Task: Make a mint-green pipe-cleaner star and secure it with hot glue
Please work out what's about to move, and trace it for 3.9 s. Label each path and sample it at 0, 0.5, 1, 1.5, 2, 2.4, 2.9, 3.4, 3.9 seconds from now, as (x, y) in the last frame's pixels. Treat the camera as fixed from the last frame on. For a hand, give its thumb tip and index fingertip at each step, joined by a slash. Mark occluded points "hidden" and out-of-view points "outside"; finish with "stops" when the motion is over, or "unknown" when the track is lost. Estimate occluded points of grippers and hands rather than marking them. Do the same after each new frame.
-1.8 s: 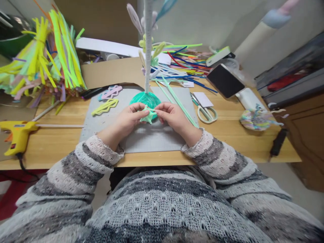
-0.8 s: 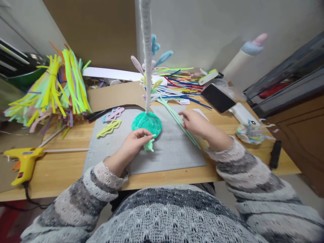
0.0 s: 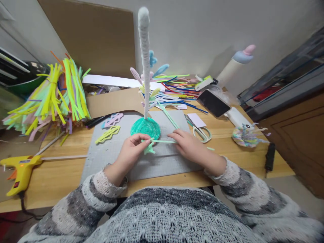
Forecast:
mint-green pipe-cleaner star: (149, 148) (149, 150) (151, 151) (152, 152) (153, 152) (154, 152) (155, 153) (152, 156) hidden
mint-green pipe cleaner: (173, 142) (187, 151) (187, 154) (187, 153) (188, 153) (193, 152) (200, 152) (202, 151) (204, 151)
left hand: (152, 140)/(150, 140) (151, 140)/(147, 141) (153, 140)/(149, 141) (154, 141)/(151, 142) (154, 144)/(153, 144) (151, 146)/(154, 150) (152, 148)/(158, 143) (153, 149)/(154, 149) (152, 150)/(154, 153)
right hand: (175, 142)/(165, 138) (154, 141)/(151, 143) (152, 143)/(155, 142) (153, 141)/(155, 144) (154, 140)/(156, 145) (154, 141)/(156, 144) (153, 146)/(157, 146) (153, 148)/(158, 149) (153, 150)/(156, 151)

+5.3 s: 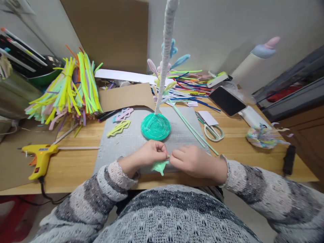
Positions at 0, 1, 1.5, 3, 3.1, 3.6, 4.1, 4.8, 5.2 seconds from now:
mint-green pipe-cleaner star: (160, 167) (161, 174) (160, 171) (128, 152) (127, 148) (117, 147) (115, 148) stops
mint-green pipe cleaner: (169, 157) (169, 163) (168, 160) (179, 138) (176, 133) (149, 149) (141, 147) (136, 145) (135, 144)
mint-green pipe cleaner: (188, 126) (188, 126) (188, 126) (188, 126) (188, 126) (188, 126) (179, 116) (262, 80) (163, 111)
left hand: (166, 158)/(166, 158) (165, 164)/(165, 166) (164, 160)/(164, 162) (136, 142)/(136, 145) (135, 139)/(134, 142) (185, 147)/(190, 140) (176, 137)/(181, 134) (169, 132)/(170, 131) (174, 136)/(172, 135)
right hand: (173, 163)/(179, 168) (172, 165)/(175, 169) (172, 161)/(177, 166) (215, 142)/(208, 139) (210, 139)/(203, 136) (194, 146)/(183, 133) (180, 117)/(179, 119) (239, 102)/(242, 105) (173, 137)/(171, 134)

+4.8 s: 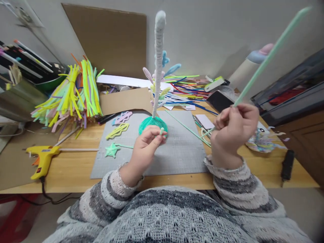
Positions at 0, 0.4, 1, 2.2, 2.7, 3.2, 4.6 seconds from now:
mint-green pipe cleaner: (133, 148) (132, 146) (149, 146) (145, 146) (151, 153) stops
mint-green pipe cleaner: (248, 88) (156, 117) (178, 117) (153, 126) (121, 152) (119, 127) (147, 127)
left hand: (163, 135)/(164, 135) (168, 139)/(166, 139) (63, 109)/(58, 105) (87, 114)/(89, 109) (98, 119)/(92, 109) (94, 116)/(94, 111) unknown
right hand: (229, 108)/(232, 110) (166, 140)/(165, 138) (172, 139)/(172, 142) (167, 137)/(165, 137) (164, 152)/(159, 149) (147, 128)/(140, 129) (165, 131)/(164, 134)

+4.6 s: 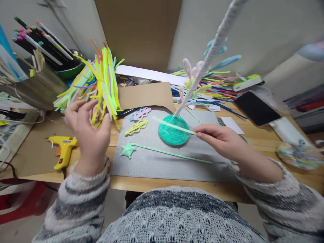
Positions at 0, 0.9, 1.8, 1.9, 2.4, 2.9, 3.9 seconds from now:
mint-green pipe-cleaner star: (128, 150) (138, 153) (145, 156) (145, 156) (145, 156) (145, 156) (134, 158)
mint-green pipe cleaner: (171, 154) (165, 145) (166, 149) (165, 149) (165, 149) (165, 150) (162, 157)
mint-green pipe cleaner: (185, 130) (225, 149) (210, 139) (210, 139) (209, 141) (212, 142) hidden
right hand: (196, 134)/(193, 137) (232, 153)/(227, 155) (210, 142)/(205, 141) (211, 142)/(207, 142) (211, 141)/(205, 144) (214, 143)/(209, 146) (206, 144)/(206, 147)

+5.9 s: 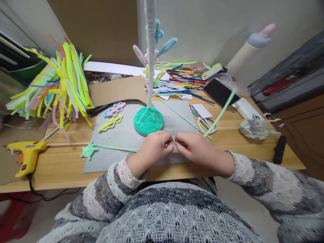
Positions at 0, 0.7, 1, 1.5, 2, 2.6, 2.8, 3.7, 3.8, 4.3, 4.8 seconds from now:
mint-green pipe-cleaner star: (89, 151) (89, 151) (89, 151) (89, 151) (89, 151) (89, 151) (89, 151) (92, 154) (92, 153) (93, 157) (95, 178)
mint-green pipe cleaner: (133, 150) (134, 149) (134, 150) (135, 150) (135, 150) (135, 150) (135, 150) (133, 138) (133, 132) stops
mint-green pipe cleaner: (215, 123) (201, 171) (218, 148) (205, 172) (202, 173) (180, 151) (201, 172) (199, 125) (211, 145) (192, 132) (187, 133)
left hand: (171, 141)/(170, 146) (173, 144)/(171, 149) (173, 145)/(173, 149) (174, 149)/(173, 153) (175, 150)/(173, 153) (174, 151)/(174, 154) (174, 149)/(174, 153) (172, 138)/(176, 129) (183, 150)/(196, 145) (206, 166)/(203, 164) (204, 172)/(215, 168)
right hand: (176, 145)/(181, 148) (176, 145)/(181, 149) (177, 148)/(186, 153) (179, 150)/(186, 153) (179, 150)/(182, 154) (180, 153)/(187, 157) (180, 149)/(181, 152) (204, 129)/(202, 126) (198, 129)/(198, 124) (189, 129)/(188, 122) (189, 120)/(185, 114)

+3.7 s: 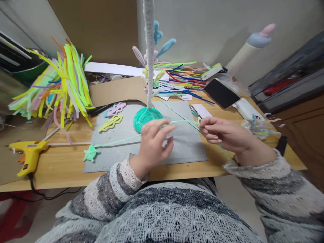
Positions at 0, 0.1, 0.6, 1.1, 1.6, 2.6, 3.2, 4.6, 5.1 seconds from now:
mint-green pipe-cleaner star: (91, 154) (91, 152) (92, 156) (93, 175) (92, 173) (95, 177) stops
mint-green pipe cleaner: (133, 138) (133, 132) (132, 134) (130, 134) (132, 142) (132, 147) (132, 147) (129, 145) (127, 143)
mint-green pipe cleaner: (198, 125) (210, 145) (191, 132) (186, 133) (178, 130) (189, 134) (183, 133) (178, 134) (175, 132)
mint-green pipe cleaner: (182, 117) (182, 117) (182, 117) (187, 119) (215, 153) (286, 202) hidden hidden hidden
left hand: (171, 137)/(175, 128) (182, 150)/(195, 145) (205, 166)/(202, 164) (202, 172)/(213, 168) (182, 151)/(190, 155) (209, 160)/(215, 161) (213, 160)/(215, 160) (204, 162)/(213, 166) (203, 159)/(212, 158)
right hand: (203, 128)/(201, 126) (198, 129)/(197, 124) (188, 129)/(187, 122) (188, 120)/(185, 114) (207, 143)/(196, 139) (216, 157)/(215, 156) (220, 164)/(220, 166) (217, 161)/(213, 160) (208, 157)/(204, 160)

